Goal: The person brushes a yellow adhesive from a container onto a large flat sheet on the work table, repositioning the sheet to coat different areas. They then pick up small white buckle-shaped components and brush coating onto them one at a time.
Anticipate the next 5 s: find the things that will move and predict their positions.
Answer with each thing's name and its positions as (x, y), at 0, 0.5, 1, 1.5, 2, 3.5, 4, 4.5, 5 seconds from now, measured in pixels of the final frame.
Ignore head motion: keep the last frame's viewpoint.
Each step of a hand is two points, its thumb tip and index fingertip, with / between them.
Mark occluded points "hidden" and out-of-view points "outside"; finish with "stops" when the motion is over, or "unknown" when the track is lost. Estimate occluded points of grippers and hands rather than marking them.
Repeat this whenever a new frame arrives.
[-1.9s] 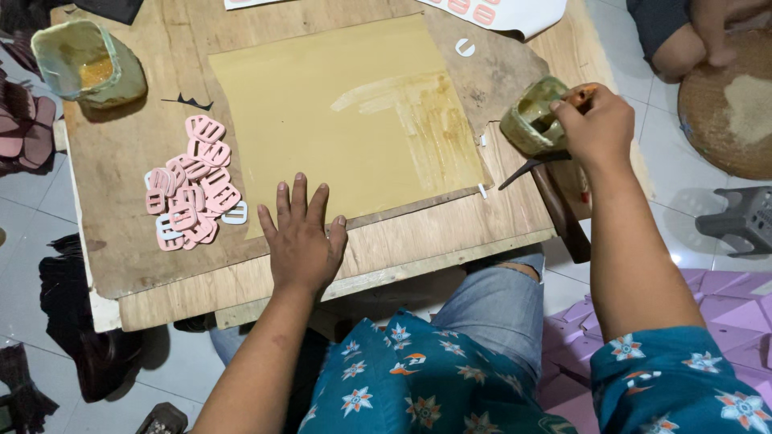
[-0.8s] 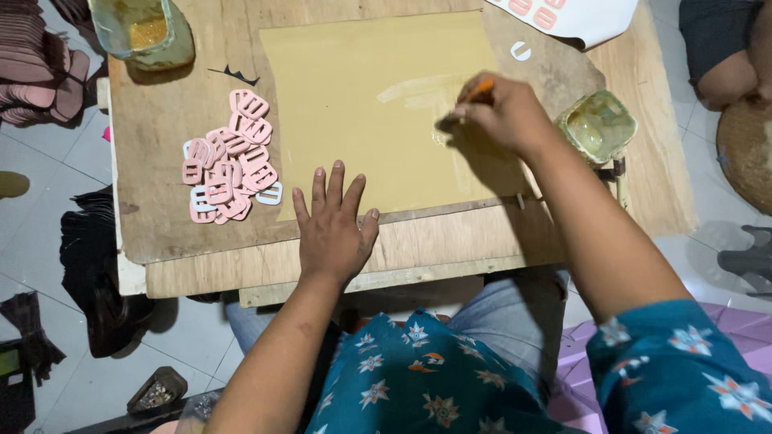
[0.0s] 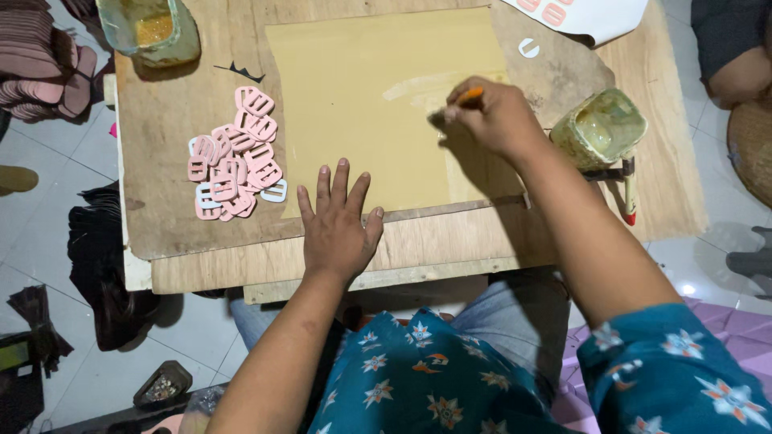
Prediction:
orange-handled glue brush: (457, 105) (473, 145) (456, 194) (638, 116) (532, 149) (530, 143) (624, 120) (464, 120) (421, 125)
right hand: (448, 113)/(452, 105) (465, 156)/(467, 147) (456, 202)/(452, 189) (631, 110)/(642, 109) (551, 134)/(538, 141) (522, 154)/(518, 148) (636, 109)/(640, 107) (462, 121)/(472, 113) (419, 129)/(423, 124)

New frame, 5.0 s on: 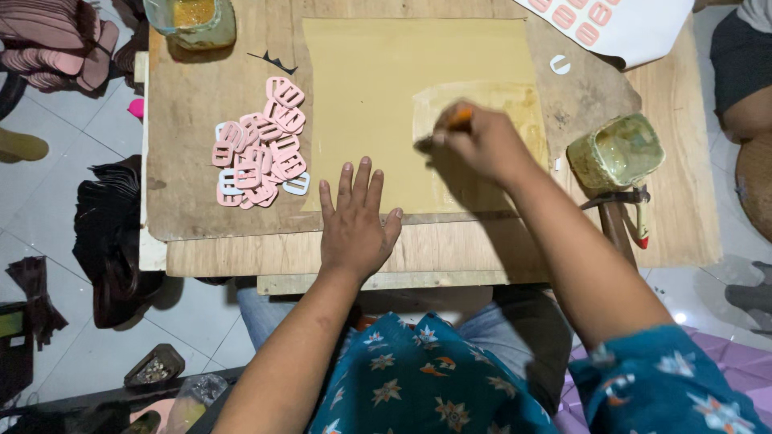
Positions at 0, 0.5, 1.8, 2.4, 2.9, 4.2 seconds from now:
orange-handled glue brush: (444, 130) (464, 147) (519, 106) (529, 102) (634, 152) (416, 70)
left hand: (395, 213)/(376, 172) (392, 210)/(376, 169) (390, 210)/(373, 172) (389, 209)/(372, 170) (379, 209)/(361, 175) (357, 241)/(348, 194)
right hand: (442, 135)/(446, 130) (456, 156)/(458, 148) (510, 112)/(516, 100) (526, 102)/(532, 91) (635, 143)/(645, 144) (409, 79)/(415, 74)

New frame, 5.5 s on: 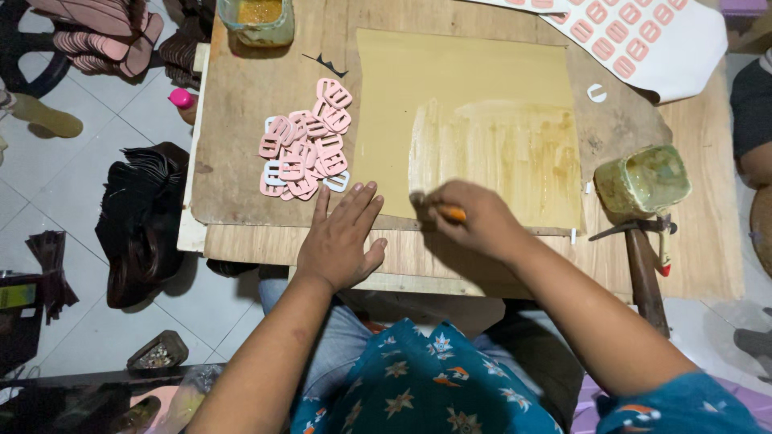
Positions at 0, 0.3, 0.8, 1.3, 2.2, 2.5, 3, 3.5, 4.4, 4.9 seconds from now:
orange-handled glue brush: (438, 207) (465, 148) (391, 176) (695, 172) (565, 128) (480, 88) (440, 94) (481, 93) (659, 186) (717, 184)
right hand: (433, 214)/(432, 203) (454, 159)/(452, 155) (405, 187)/(388, 166) (689, 166)/(696, 161) (573, 119)/(571, 119) (481, 74)/(487, 80) (443, 82)/(451, 86) (473, 96)/(474, 95) (653, 184)/(665, 185) (729, 174)/(723, 174)

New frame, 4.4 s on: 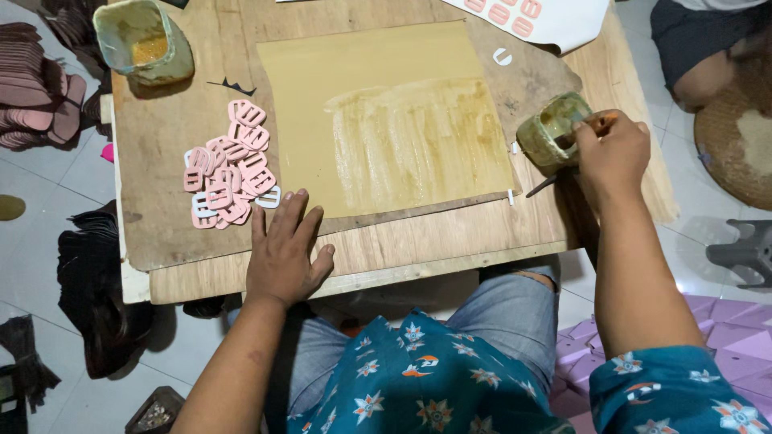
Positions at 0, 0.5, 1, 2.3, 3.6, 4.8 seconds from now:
orange-handled glue brush: (586, 130) (632, 116) (371, 83) (348, 120) (341, 84) (643, 101)
left hand: (329, 250)/(317, 209) (334, 250)/(315, 209) (339, 247)/(321, 212) (338, 244)/(322, 213) (338, 244)/(321, 220) (307, 254)/(298, 221)
right hand: (580, 129)/(591, 128) (638, 105)/(635, 106) (373, 73)/(372, 77) (344, 126)/(346, 122) (333, 87)/(338, 87) (624, 103)/(619, 107)

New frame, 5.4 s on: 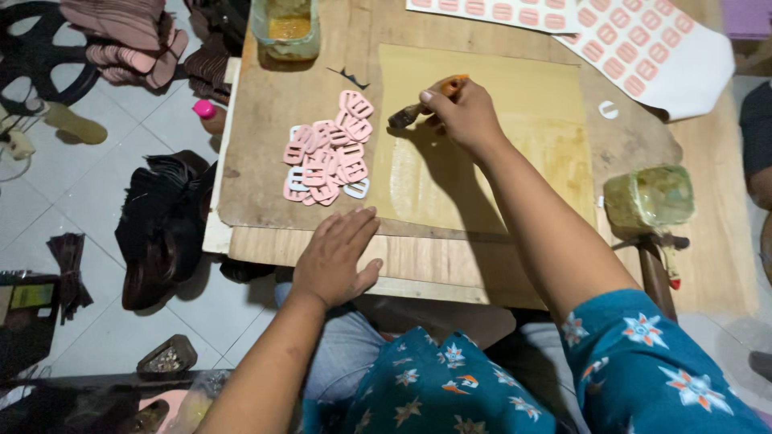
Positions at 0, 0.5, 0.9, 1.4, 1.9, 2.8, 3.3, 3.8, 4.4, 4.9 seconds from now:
orange-handled glue brush: (428, 104) (407, 167) (673, 154) (725, 182) (446, 133) (412, 130) (409, 153) (406, 200) (418, 227) (419, 190)
left hand: (378, 263)/(373, 218) (380, 263)/(377, 220) (367, 262)/(366, 220) (362, 262)/(356, 219) (374, 263)/(368, 221) (382, 265)/(373, 216) (381, 264)/(373, 215) (371, 262)/(360, 236) (372, 259)/(364, 218) (371, 258)/(363, 218)
right hand: (428, 97)/(431, 102) (405, 169)/(409, 164) (652, 157)/(660, 155) (715, 182)/(712, 185) (449, 124)/(452, 127) (411, 130)/(412, 122) (403, 167)/(405, 156) (401, 215)/(399, 202) (415, 237)/(413, 223) (414, 197)/(418, 189)

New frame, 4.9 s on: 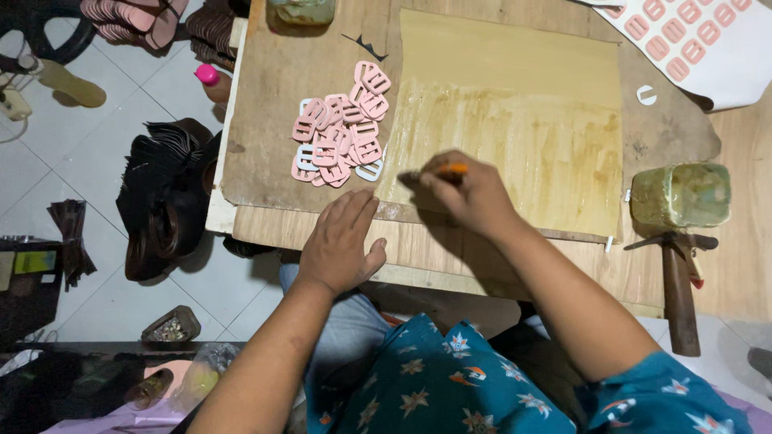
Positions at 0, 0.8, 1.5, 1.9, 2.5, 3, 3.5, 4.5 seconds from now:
orange-handled glue brush: (433, 174) (457, 173) (514, 214) (560, 190) (512, 100) (708, 197) (673, 196) (618, 56)
left hand: (379, 242)/(373, 200) (377, 239)/(370, 199) (373, 237)/(366, 198) (370, 236)/(364, 198) (364, 237)/(358, 198) (356, 234)/(350, 195) (351, 233)/(347, 195) (354, 245)/(349, 205)
right hand: (428, 181)/(432, 172) (454, 180)/(454, 172) (505, 222)/(512, 212) (541, 188)/(549, 185) (511, 102)/(518, 93) (707, 190)/(721, 188) (668, 198)/(681, 192) (615, 56)/(626, 48)

